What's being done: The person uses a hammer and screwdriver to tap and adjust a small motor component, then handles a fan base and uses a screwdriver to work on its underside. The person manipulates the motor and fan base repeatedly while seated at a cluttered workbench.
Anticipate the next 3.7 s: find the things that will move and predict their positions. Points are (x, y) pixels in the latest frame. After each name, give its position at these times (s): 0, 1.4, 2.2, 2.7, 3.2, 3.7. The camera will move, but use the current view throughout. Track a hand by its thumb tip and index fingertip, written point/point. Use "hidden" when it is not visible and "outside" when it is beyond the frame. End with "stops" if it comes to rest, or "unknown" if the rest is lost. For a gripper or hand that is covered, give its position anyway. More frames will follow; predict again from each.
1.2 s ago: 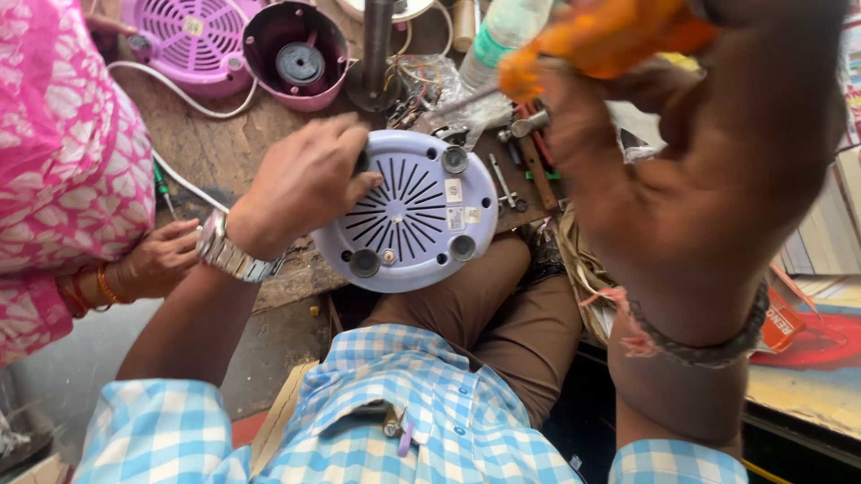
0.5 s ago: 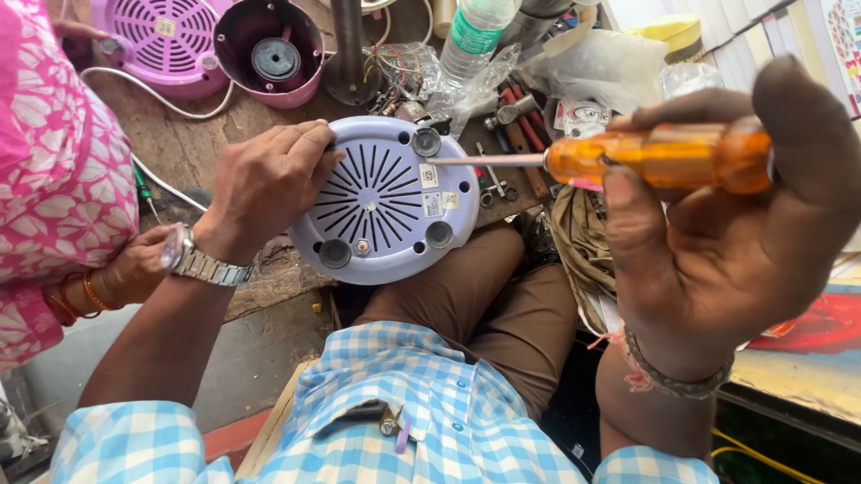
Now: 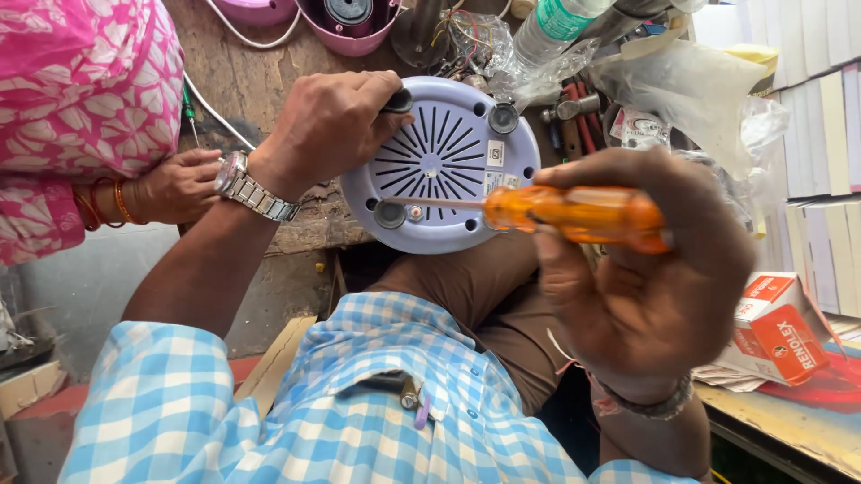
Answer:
orange-handled screwdriver: (545, 211) (311, 161) (283, 218) (295, 211) (319, 187) (316, 207)
left hand: (405, 116)/(392, 91) (389, 126)/(381, 88) (395, 124)/(387, 87) (398, 127)/(389, 87) (397, 124)/(393, 84) (404, 121)/(391, 79)
right hand: (555, 234)/(651, 163) (342, 209)/(335, 173) (331, 228)/(326, 197) (340, 227)/(342, 200) (343, 215)/(350, 187) (354, 221)/(339, 186)

